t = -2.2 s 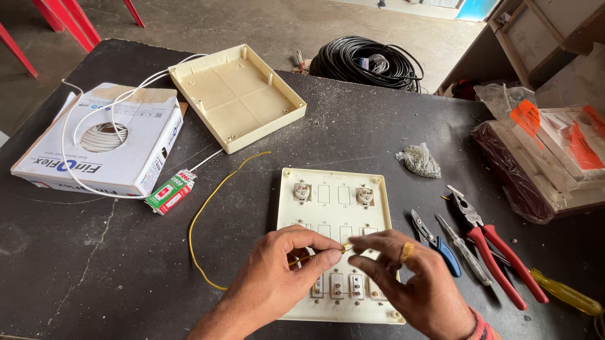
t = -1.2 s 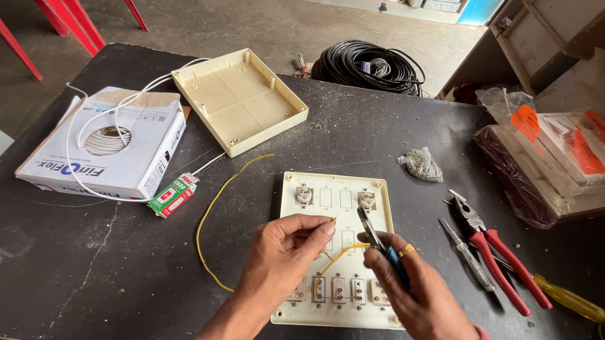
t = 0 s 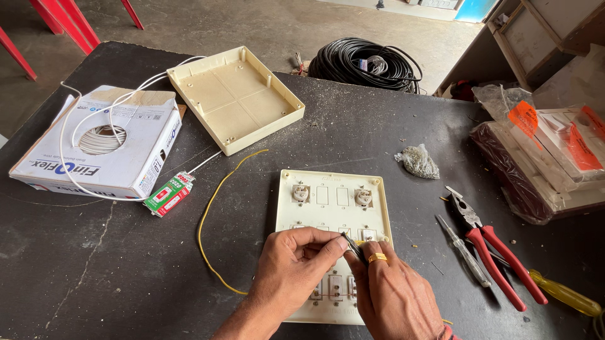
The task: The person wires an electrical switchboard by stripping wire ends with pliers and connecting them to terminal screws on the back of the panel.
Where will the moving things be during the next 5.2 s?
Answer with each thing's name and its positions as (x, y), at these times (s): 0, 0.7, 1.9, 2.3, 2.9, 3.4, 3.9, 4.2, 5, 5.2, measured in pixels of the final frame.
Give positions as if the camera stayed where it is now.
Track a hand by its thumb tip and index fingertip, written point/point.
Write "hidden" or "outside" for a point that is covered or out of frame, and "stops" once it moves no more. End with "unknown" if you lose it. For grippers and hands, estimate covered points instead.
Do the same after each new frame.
long yellow wire: (199, 236) (202, 236) (183, 227) (206, 213) (128, 241) (134, 248) (133, 249) (141, 251) (132, 250) (133, 251)
blue-handled wire stripper: (359, 253) (453, 229) (428, 244) stops
small green and red carton: (169, 194) (169, 194) (169, 194) (157, 194) (196, 199) stops
left hand: (342, 244)/(343, 246) (342, 244)/(340, 246) (322, 262)/(322, 257) (316, 266)/(322, 262) (286, 269)/(285, 261) (275, 295)/(279, 290) (277, 292)/(279, 290) (291, 282)/(288, 278) (281, 287)/(282, 284) (281, 287)/(283, 285)
right hand: (356, 263)/(368, 242) (441, 226)/(459, 235) (343, 266)/(343, 273) (348, 265)/(342, 278) (337, 276)/(335, 270) (310, 309)/(310, 289) (311, 308)/(309, 290) (316, 302)/(312, 285) (305, 305)/(307, 288) (307, 305)/(305, 288)

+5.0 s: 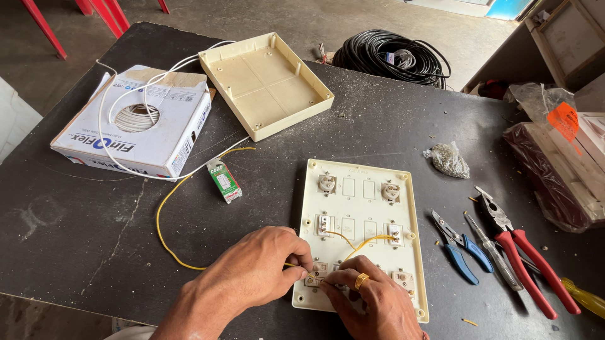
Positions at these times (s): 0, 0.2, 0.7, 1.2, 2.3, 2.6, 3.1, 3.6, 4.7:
left hand: (304, 275)/(304, 273) (304, 275)/(305, 273) (303, 276)/(304, 271) (303, 276)/(306, 276) (300, 275)/(306, 272) (301, 275)/(307, 274) (314, 263)/(316, 261) (312, 264)/(317, 263) (313, 265)/(323, 265)
right hand: (325, 295)/(327, 278) (327, 295)/(325, 278) (327, 297)/(324, 276) (327, 296)/(327, 277) (329, 297)/(322, 276) (328, 298)/(322, 278) (333, 276)/(334, 261) (338, 284)/(331, 258) (339, 284)/(335, 265)

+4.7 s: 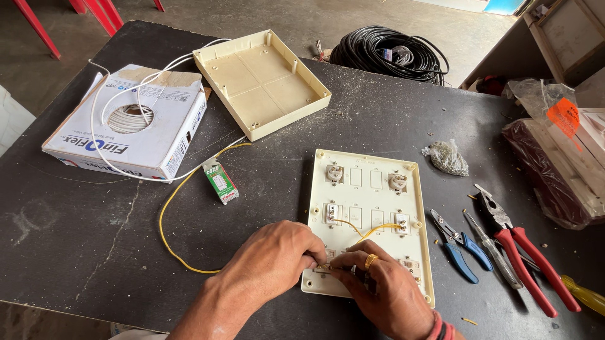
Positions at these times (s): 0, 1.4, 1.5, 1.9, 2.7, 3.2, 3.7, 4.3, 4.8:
long yellow wire: (162, 231) (162, 232) (160, 231) (167, 229) (174, 236) (153, 238) stops
left hand: (313, 262)/(322, 262) (314, 265)/(319, 262) (313, 259)/(319, 252) (323, 259)/(324, 256) (335, 253)/(336, 247) (314, 261)/(316, 251) (315, 266)/(319, 262) (311, 265)/(318, 264) (308, 265)/(316, 264)
right hand: (339, 280)/(335, 262) (343, 281)/(337, 260) (345, 279)/(341, 260) (349, 267)/(355, 250) (363, 263)/(355, 248) (349, 274)/(344, 256) (334, 276)/(335, 262) stops

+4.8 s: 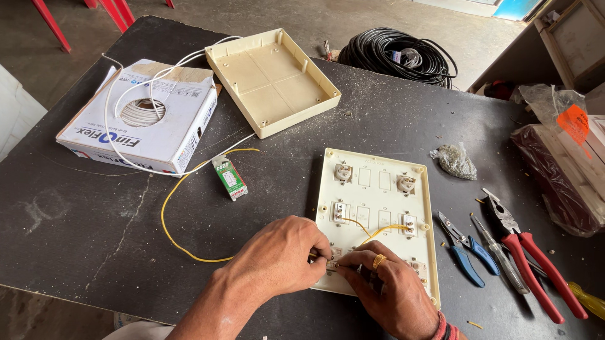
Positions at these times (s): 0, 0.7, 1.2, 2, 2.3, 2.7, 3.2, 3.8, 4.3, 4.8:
left hand: (315, 262)/(323, 262) (325, 264)/(328, 263) (322, 263)/(323, 263) (324, 266)/(320, 257) (326, 265)/(324, 259) (324, 266)/(326, 257) (319, 260)/(321, 254) (321, 265)/(319, 250) (322, 268)/(323, 259) (322, 268)/(321, 257)

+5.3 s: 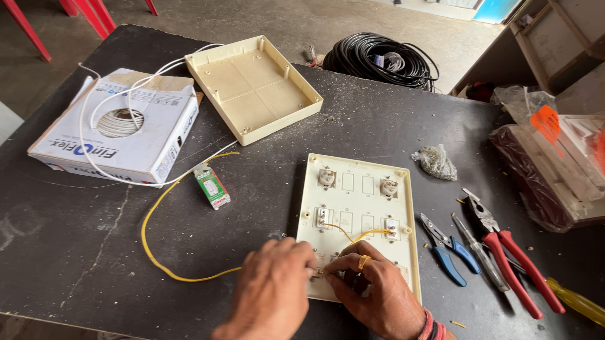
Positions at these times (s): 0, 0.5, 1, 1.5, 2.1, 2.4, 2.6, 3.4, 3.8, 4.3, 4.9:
long yellow wire: (147, 249) (154, 249) (161, 251) (149, 251) (134, 258) (133, 265) (134, 266) (141, 266) (135, 263) (136, 263) (137, 253)
left hand: (308, 265)/(308, 263) (318, 268)/(313, 261) (320, 267)/(321, 261) (322, 266)/(321, 262) (300, 265)/(305, 263) (295, 262)/(300, 265) (295, 264)/(300, 267) (301, 266)/(306, 265) (301, 271)/(307, 268) (305, 281)/(308, 267) (306, 270)/(311, 264)
right hand: (332, 281)/(328, 266) (334, 275)/(331, 262) (336, 271)/(331, 268) (358, 245)/(359, 284) (330, 286)/(322, 259) (330, 282)/(324, 266) (330, 281)/(324, 263) (329, 283)/(320, 263) (333, 278)/(322, 265) (331, 286)/(325, 266) (328, 277)/(323, 261)

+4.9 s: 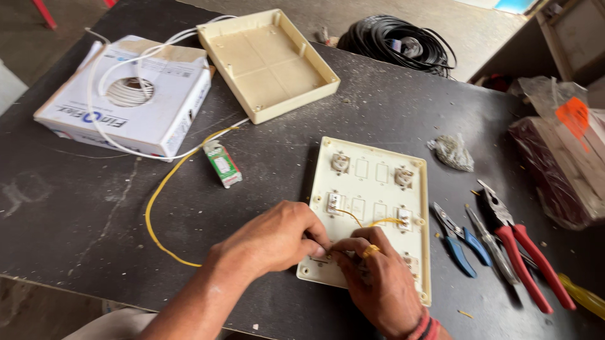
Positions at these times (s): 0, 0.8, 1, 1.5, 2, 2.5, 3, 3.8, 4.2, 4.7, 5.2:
clear tester screwdriver: (492, 246) (492, 246) (492, 246) (492, 246) (492, 246) (492, 246) (492, 246) (492, 246) (482, 231) (505, 221) (385, 244)
left hand: (319, 253)/(323, 247) (322, 245)/(322, 232) (321, 247)/(321, 233) (322, 248)/(321, 234) (321, 248)/(323, 233) (322, 248)/(324, 234) (323, 250)/(323, 235) (322, 247)/(322, 233) (322, 248)/(322, 241) stops
right hand: (340, 262)/(335, 246) (331, 274)/(336, 251) (331, 275)/(336, 251) (329, 273)/(331, 249) (333, 270)/(337, 251) (331, 268)/(340, 253) (331, 266)/(338, 254) (326, 270)/(340, 257) (486, 249)/(498, 235) (505, 244)/(522, 239) (396, 264)/(391, 243)

